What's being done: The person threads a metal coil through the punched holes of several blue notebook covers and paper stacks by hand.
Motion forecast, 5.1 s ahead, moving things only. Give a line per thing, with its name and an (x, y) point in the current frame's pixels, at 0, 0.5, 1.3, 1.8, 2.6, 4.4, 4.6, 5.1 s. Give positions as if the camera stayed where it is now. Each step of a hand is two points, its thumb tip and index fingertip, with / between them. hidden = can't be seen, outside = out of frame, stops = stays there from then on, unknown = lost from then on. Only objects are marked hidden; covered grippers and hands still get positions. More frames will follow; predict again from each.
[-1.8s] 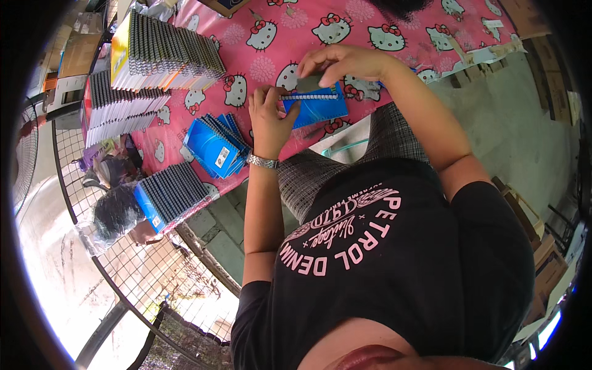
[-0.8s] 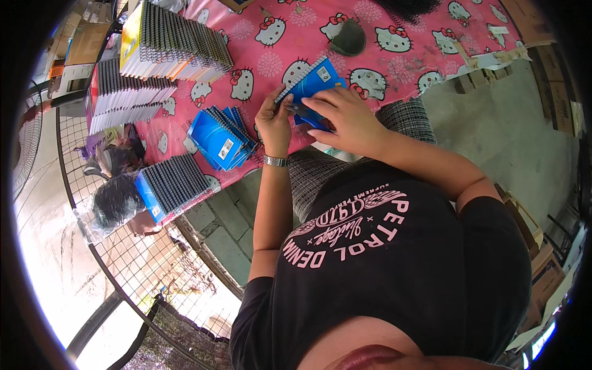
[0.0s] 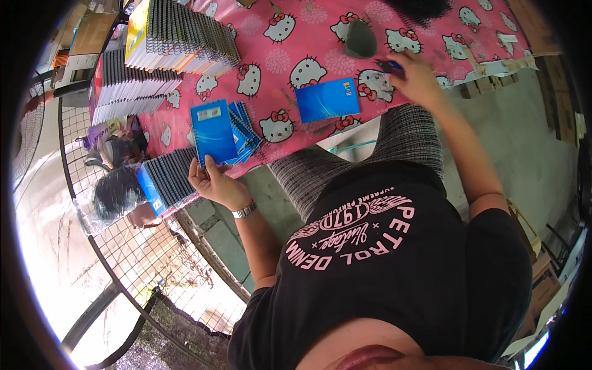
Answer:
dark green stone: (360, 40) (360, 40) (360, 40) (360, 40) (360, 40) (314, 92) (343, 39) (344, 42)
blue-handled cutting pliers: (390, 68) (401, 74) (401, 74) (401, 74) (401, 74) (401, 74) (401, 74) (374, 90)
blue spiral notebook: (327, 100) (332, 99) (313, 100) (304, 105) (304, 106) (316, 103) (313, 92) (296, 156)
black binding coil: hidden hidden (357, 91) (347, 95) (345, 103) (308, 101) (307, 89) (282, 160)
left hand: (210, 156)/(202, 156) (323, 116)/(312, 94) (326, 103)/(323, 90) (324, 109)/(322, 96) (333, 108)/(330, 95) (307, 109)/(293, 99) (298, 108)/(289, 102) (279, 185)/(279, 177)
right hand: (390, 72)/(390, 54) (404, 14)/(406, 9) (365, 112)/(356, 80) (357, 95)/(348, 88) (352, 105)/(344, 89) (328, 96)/(309, 85) (346, 55)/(342, 31) (372, 88)/(371, 63)

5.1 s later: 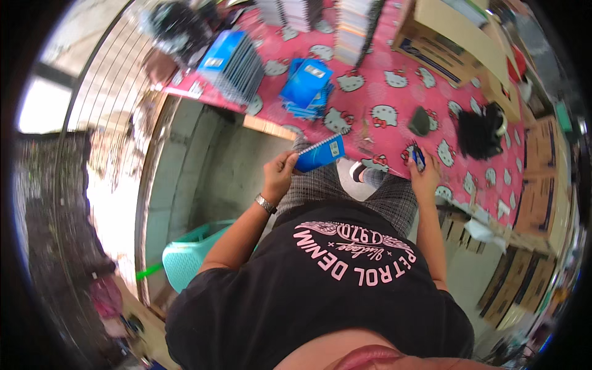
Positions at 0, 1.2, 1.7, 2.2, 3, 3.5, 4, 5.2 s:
blue-handled cutting pliers: (418, 157) (250, 239) (378, 136) hidden hidden (378, 142) stops
blue spiral notebook: (319, 154) (231, 200) (252, 197) (322, 84) (324, 102) hidden hidden hidden
black binding coil: (316, 144) (230, 198) (250, 192) hidden hidden hidden hidden hidden
small stack of blue notebooks: (308, 92) (308, 92) (308, 92) (319, 95) (313, 110) (236, 20) (210, 33) (207, 36)
left hand: (296, 157)/(298, 153) (236, 225)/(227, 219) (239, 191)/(238, 185) (312, 52)/(294, 47) (313, 91)/(296, 98) (254, 34)/(226, 3) (211, 37)/(216, 15) (217, 53)/(221, 26)
right hand: (408, 160)/(420, 147) (251, 226)/(251, 229) (372, 141)/(376, 122) (333, 83)/(345, 69) (325, 89)/(319, 98) (259, 38)/(271, 12) (213, 49)/outside (224, 67)/(251, 4)

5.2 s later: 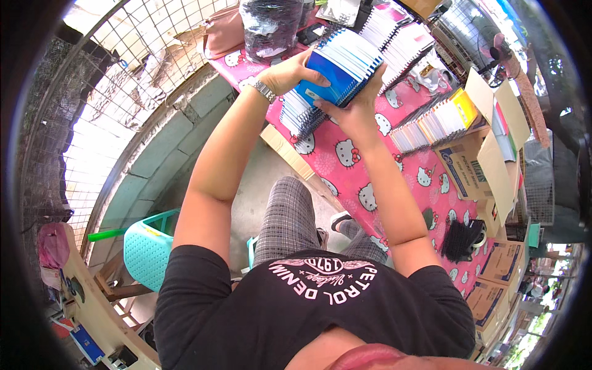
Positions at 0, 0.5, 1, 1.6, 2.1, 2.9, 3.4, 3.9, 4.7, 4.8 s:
blue-handled cutting pliers: (398, 232) (398, 232) (398, 232) (398, 232) (398, 232) (398, 232) (390, 225) (392, 231) (415, 212) (420, 209)
small stack of blue notebooks: (340, 68) (356, 45) (323, 63) (321, 66) (330, 72) (356, 120) (377, 130) stops
tall stack of blue notebooks: (302, 113) (302, 113) (302, 113) (308, 109) (318, 113) (344, 164) (380, 187) stops
left hand: (329, 85)/(340, 55) (359, 31)/(357, 36) (344, 37)/(333, 58) (322, 27)/(326, 57) (300, 88)/(307, 94) (316, 108)/(328, 114) (360, 125)/(359, 96) (370, 180)/(354, 162) (369, 175)/(345, 171) (365, 176)/(343, 167)
right hand: (320, 99)/(390, 65) (351, 55)/(374, 38) (364, 54)/(348, 63) (380, 57)/(342, 49) (361, 107)/(329, 105) (372, 160)/(346, 146) (376, 231)/(394, 214) (380, 239)/(399, 217) (406, 213)/(410, 201) (406, 209)/(410, 197)

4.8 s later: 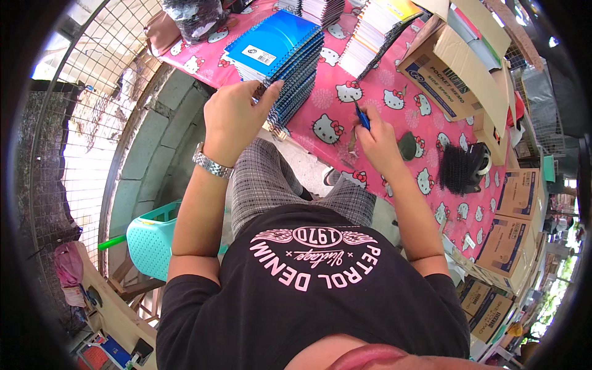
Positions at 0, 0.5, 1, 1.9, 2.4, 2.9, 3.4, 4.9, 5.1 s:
blue-handled cutting pliers: (362, 116) (295, 79) (291, 76) (292, 78) (299, 85) (300, 90) (299, 92) (299, 97) (297, 100)
left hand: (278, 96)/(255, 96) (268, 91)/(260, 86) (266, 91)/(261, 83) (272, 93)/(268, 92) (268, 92)/(263, 92) (266, 94)/(262, 91) (264, 98)/(264, 94) (266, 105)/(267, 104) (266, 107)/(267, 105)
right hand: (358, 127)/(361, 114) (307, 90)/(308, 63) (309, 88)/(313, 67) (313, 92)/(319, 71) (319, 91)/(320, 81) (323, 92)/(321, 85) (318, 96)/(319, 87) (313, 92)/(315, 89) (312, 102)/(314, 97)

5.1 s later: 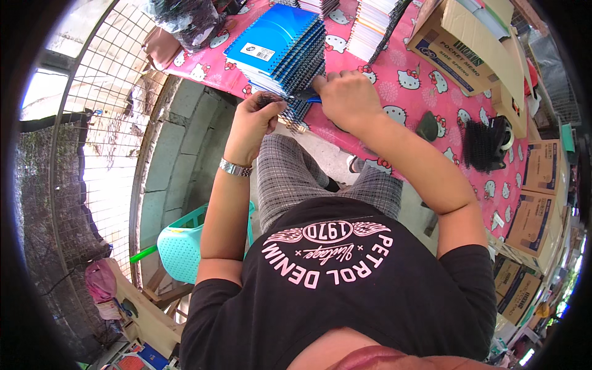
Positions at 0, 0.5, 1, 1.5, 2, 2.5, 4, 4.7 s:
blue-handled cutting pliers: (310, 95) (311, 96) (315, 98) (319, 101) (319, 102) (317, 105) (312, 112) (315, 115)
bunch of black coil offcuts: (268, 100) (269, 102) (265, 103) (264, 104) (267, 105) (271, 108) (280, 113) (281, 115)
left hand: (280, 104)/(281, 102) (282, 108)/(281, 106) (276, 106)/(276, 104) (279, 107)/(276, 101) (281, 109)/(277, 103) (287, 112)/(281, 107) (298, 116)/(288, 110) (299, 120)/(288, 112)
right hand: (326, 94)/(327, 88) (325, 94)/(326, 89) (327, 95)/(329, 88) (327, 96)/(328, 90) (327, 95)/(328, 90) (326, 98)/(327, 91) (323, 107)/(325, 100) (324, 114)/(326, 103)

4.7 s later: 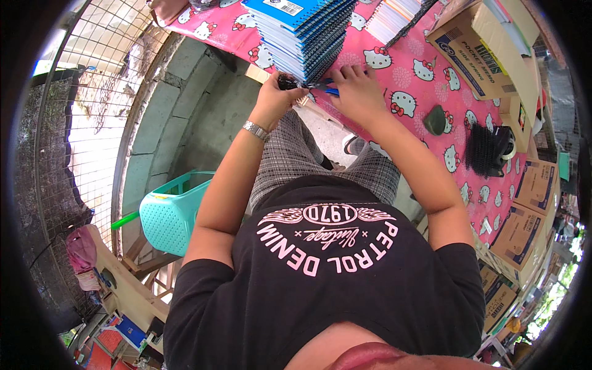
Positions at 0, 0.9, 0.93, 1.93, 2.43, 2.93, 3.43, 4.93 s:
left hand: (306, 90)/(295, 80) (304, 90)/(297, 81) (304, 90)/(297, 81) (299, 89)/(288, 82) (302, 95)/(296, 86) (297, 89)/(295, 84) (288, 90)/(288, 85) (299, 94)/(295, 89)

